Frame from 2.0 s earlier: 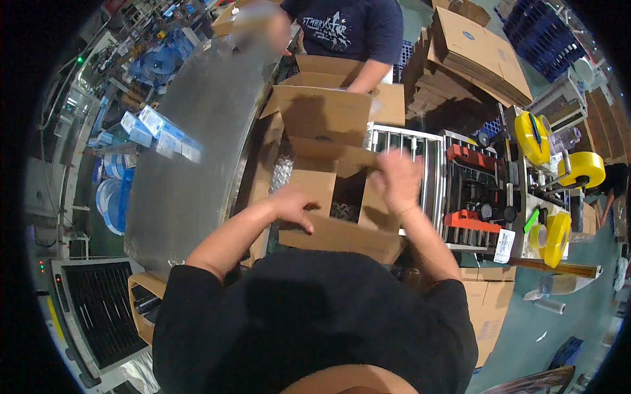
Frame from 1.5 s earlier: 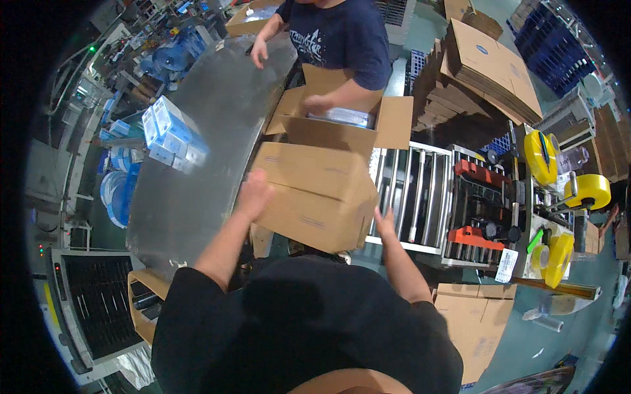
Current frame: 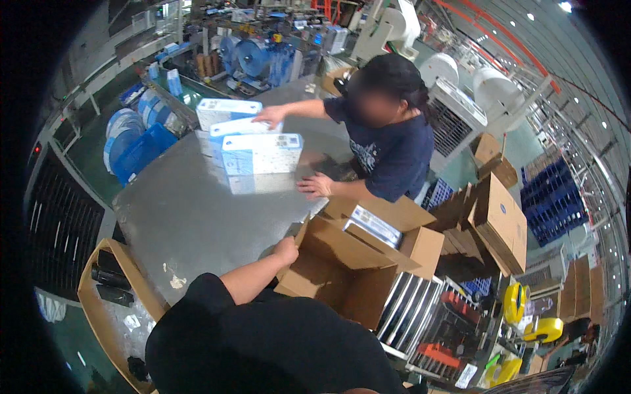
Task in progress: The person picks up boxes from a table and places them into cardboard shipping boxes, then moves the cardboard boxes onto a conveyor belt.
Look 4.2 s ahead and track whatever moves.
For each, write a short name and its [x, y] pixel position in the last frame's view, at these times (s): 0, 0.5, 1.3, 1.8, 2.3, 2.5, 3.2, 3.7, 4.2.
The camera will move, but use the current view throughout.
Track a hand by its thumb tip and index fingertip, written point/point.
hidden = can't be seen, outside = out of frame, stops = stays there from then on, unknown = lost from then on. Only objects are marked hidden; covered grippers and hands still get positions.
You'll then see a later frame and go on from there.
brown cardboard shipping box: [333, 276] [340, 272] [339, 274] [341, 272] [339, 270] [338, 271] [323, 273] [299, 245] [299, 245]
blue and white product pack: [174, 82] [174, 82] [174, 82] [174, 82] [174, 82] [174, 82] [174, 82] [231, 95] [247, 110]
blue and white product pack: hidden [180, 110] [180, 110] [180, 110] [180, 110] [180, 110] [201, 99] [233, 110] [243, 125]
blue and white product pack: hidden hidden hidden hidden [159, 79] [159, 79] [159, 79] [159, 79] [216, 108]
left hand: [296, 246]/[293, 244] [299, 245]/[299, 245] [298, 246]/[298, 245] [296, 247]/[296, 245] [296, 246]/[297, 244] [297, 246]/[293, 243] [236, 116]/[213, 110] [278, 166]/[274, 142] [267, 151]/[264, 145]
right hand: [334, 323]/[334, 314] [332, 310]/[331, 302] [332, 310]/[331, 304] [330, 309]/[329, 304] [330, 307]/[328, 303] [329, 306]/[327, 302] [330, 281]/[328, 284] [291, 172]/[297, 158] [286, 168]/[296, 156]

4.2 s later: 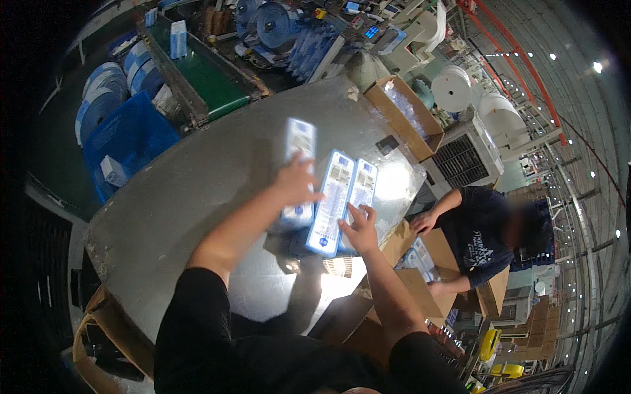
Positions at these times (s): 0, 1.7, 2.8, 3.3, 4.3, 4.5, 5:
brown cardboard shipping box: [355, 327] [349, 315] [355, 330] [376, 322] stops
blue and white product pack: [360, 197] [360, 313] [358, 321] hidden hidden hidden hidden
blue and white product pack: [330, 202] [353, 327] [343, 331] hidden hidden hidden hidden
blue and white product pack: [298, 172] [337, 338] [329, 342] hidden hidden hidden hidden
blue and white product pack: [178, 39] [178, 39] [178, 39] [299, 149] [358, 213] [343, 290] [371, 323]
blue and white product pack: hidden [258, 110] [258, 110] [269, 142] [326, 218] [311, 287] [325, 316]
blue and white product pack: hidden hidden [209, 55] [209, 55] [295, 192] [277, 290] [283, 325]
left hand: [317, 198]/[309, 184] [312, 350]/[305, 336] [241, 302]/[234, 291] [285, 162]/[262, 124] [311, 213]/[301, 200] [286, 295]/[280, 272] [279, 323]/[262, 279]
right hand: [338, 226]/[350, 209] [357, 328]/[361, 315] [329, 340]/[339, 314] [386, 294]/[395, 285] [331, 244]/[342, 223] [333, 308]/[350, 277] [349, 310]/[335, 295]

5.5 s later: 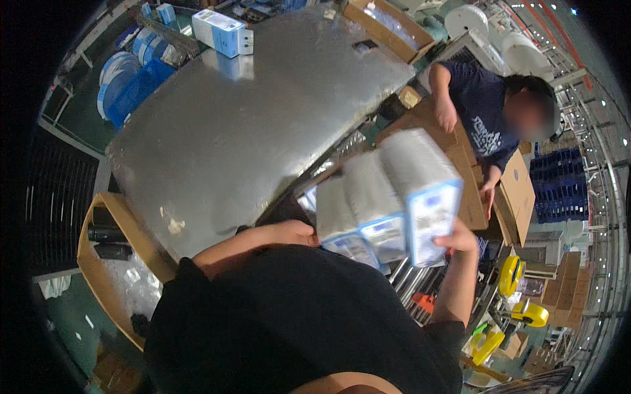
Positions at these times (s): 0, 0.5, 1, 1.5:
brown cardboard shipping box: [335, 202] [335, 202] [335, 202] [343, 231]
blue and white product pack: [424, 197] [363, 211] [348, 221] [348, 221]
blue and white product pack: [375, 209] [341, 221] [337, 227] [337, 227]
blue and white product pack: [338, 222] [320, 231] [319, 226] hidden
small clear plastic piece: hidden hidden [161, 268] [197, 216]
left hand: [316, 242]/[320, 231] [145, 235]/[139, 232] [170, 282]/[166, 277] [195, 228]/[194, 220]
right hand: [429, 239]/[426, 205] [341, 254]/[353, 222] [328, 253]/[322, 237] [283, 227]/[286, 221]

